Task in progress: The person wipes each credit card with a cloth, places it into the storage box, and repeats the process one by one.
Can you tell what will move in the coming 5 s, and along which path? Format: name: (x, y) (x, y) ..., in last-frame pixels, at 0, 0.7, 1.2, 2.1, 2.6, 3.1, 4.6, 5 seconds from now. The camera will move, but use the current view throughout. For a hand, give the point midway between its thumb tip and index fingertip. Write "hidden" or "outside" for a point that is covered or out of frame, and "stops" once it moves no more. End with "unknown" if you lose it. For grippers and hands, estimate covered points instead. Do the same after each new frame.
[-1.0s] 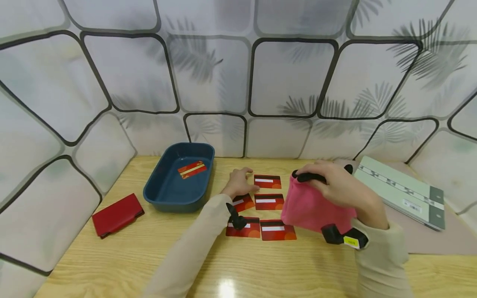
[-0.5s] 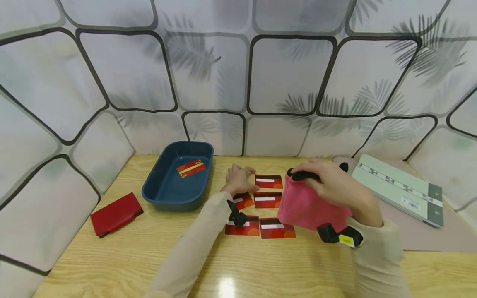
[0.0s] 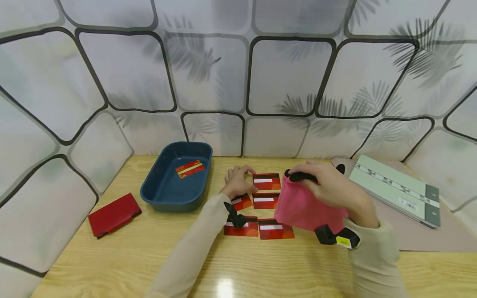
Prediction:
pink cloth with black trim: (308, 204) (306, 205) (302, 209) (295, 212) (295, 213) (299, 213) (337, 191) (340, 196)
red credit card: (266, 181) (263, 164) (271, 173) (270, 182) (269, 183) (271, 189) (279, 184) (279, 185)
left hand: (257, 182) (253, 161) (257, 170) (270, 183) (271, 188) (270, 188) (262, 182) (264, 181)
right hand: (292, 179) (291, 178) (286, 185) (277, 188) (275, 190) (282, 187) (335, 158) (345, 163)

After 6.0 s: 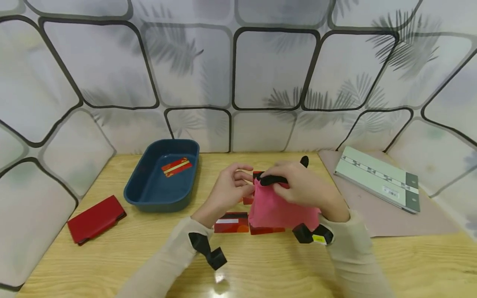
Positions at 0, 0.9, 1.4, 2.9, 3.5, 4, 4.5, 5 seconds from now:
pink cloth with black trim: (283, 205) (284, 200) (301, 196) (281, 199) (286, 200) (299, 196) (309, 199) (290, 205)
left hand: (255, 178) (253, 179) (250, 176) (251, 177) (249, 180) (247, 179) (243, 171) (247, 175)
right hand: (268, 182) (272, 176) (292, 171) (259, 180) (269, 176) (286, 171) (293, 175) (275, 180)

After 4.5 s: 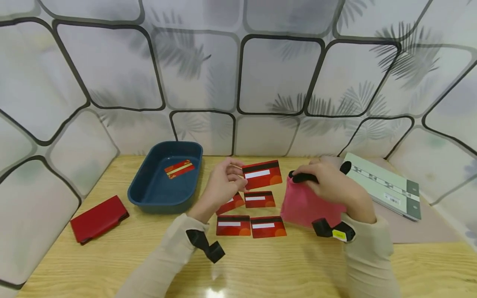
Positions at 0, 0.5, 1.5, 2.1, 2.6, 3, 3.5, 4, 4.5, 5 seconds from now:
pink cloth with black trim: (312, 203) (294, 209) (301, 204) (311, 199) (311, 199) (298, 200) (286, 203) (278, 198) (281, 203) (285, 209)
red credit card: (262, 175) (264, 181) (267, 184) (266, 175) (260, 167) (263, 174) (257, 178) (253, 176) (255, 182) (257, 188)
left hand: (247, 174) (251, 178) (253, 188) (252, 179) (249, 173) (253, 183) (253, 180) (254, 178) (257, 184) (259, 189)
right hand: (296, 179) (279, 184) (291, 177) (302, 172) (301, 171) (289, 170) (275, 175) (265, 177) (267, 183) (273, 183)

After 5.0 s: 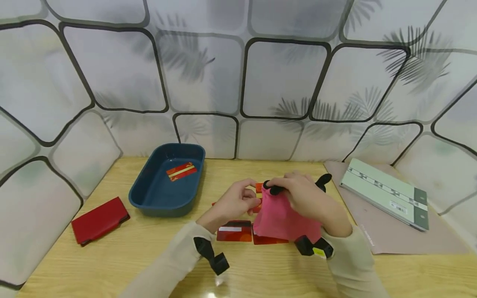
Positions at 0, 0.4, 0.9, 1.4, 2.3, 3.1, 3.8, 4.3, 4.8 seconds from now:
pink cloth with black trim: (288, 215) (299, 212) (315, 211) (307, 215) (286, 208) (287, 205) (303, 202) (314, 206) (306, 214)
red credit card: (259, 193) (265, 196) (271, 188) (267, 179) (267, 178) (261, 182) (268, 183) stops
left hand: (261, 194) (258, 193) (257, 190) (252, 178) (260, 177) (261, 182) (257, 181) stops
right hand: (276, 188) (289, 185) (303, 184) (294, 188) (277, 183) (280, 179) (296, 172) (302, 181) (294, 192)

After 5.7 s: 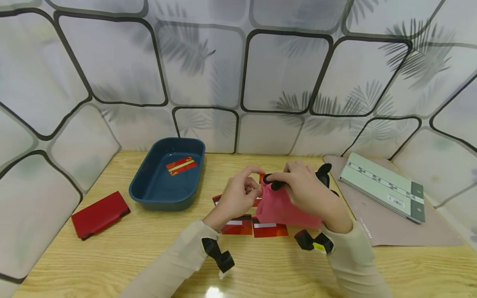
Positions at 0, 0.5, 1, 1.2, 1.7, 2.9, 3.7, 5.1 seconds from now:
pink cloth with black trim: (288, 204) (298, 200) (318, 199) (317, 199) (315, 199) (311, 199) stops
red credit card: (263, 179) (267, 180) (269, 178) (269, 178) (268, 176) (179, 152) (180, 164) (182, 166)
left hand: (263, 181) (257, 176) (255, 174) (255, 174) (254, 171) (166, 151) (167, 161) (225, 188)
right hand: (276, 182) (288, 175) (303, 171) (304, 171) (302, 172) (300, 173) stops

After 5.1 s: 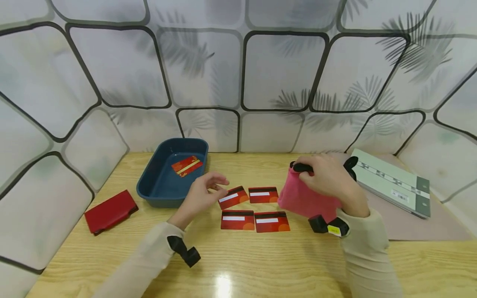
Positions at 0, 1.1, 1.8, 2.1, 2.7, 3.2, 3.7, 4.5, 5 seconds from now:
pink cloth with black trim: (309, 195) (307, 195) (305, 196) (305, 196) (302, 196) (295, 202) (285, 202) (281, 203) (285, 199)
red credit card: (233, 197) (232, 195) (232, 196) (230, 189) (238, 187) (255, 178) (258, 179) (253, 176) (252, 180)
left hand: (227, 185) (227, 196) (229, 198) (225, 189) (234, 184) (243, 173) (252, 172) (257, 176) (253, 178)
right hand: (298, 170) (296, 172) (294, 172) (294, 171) (293, 169) (289, 175) (277, 177) (268, 180) (273, 178)

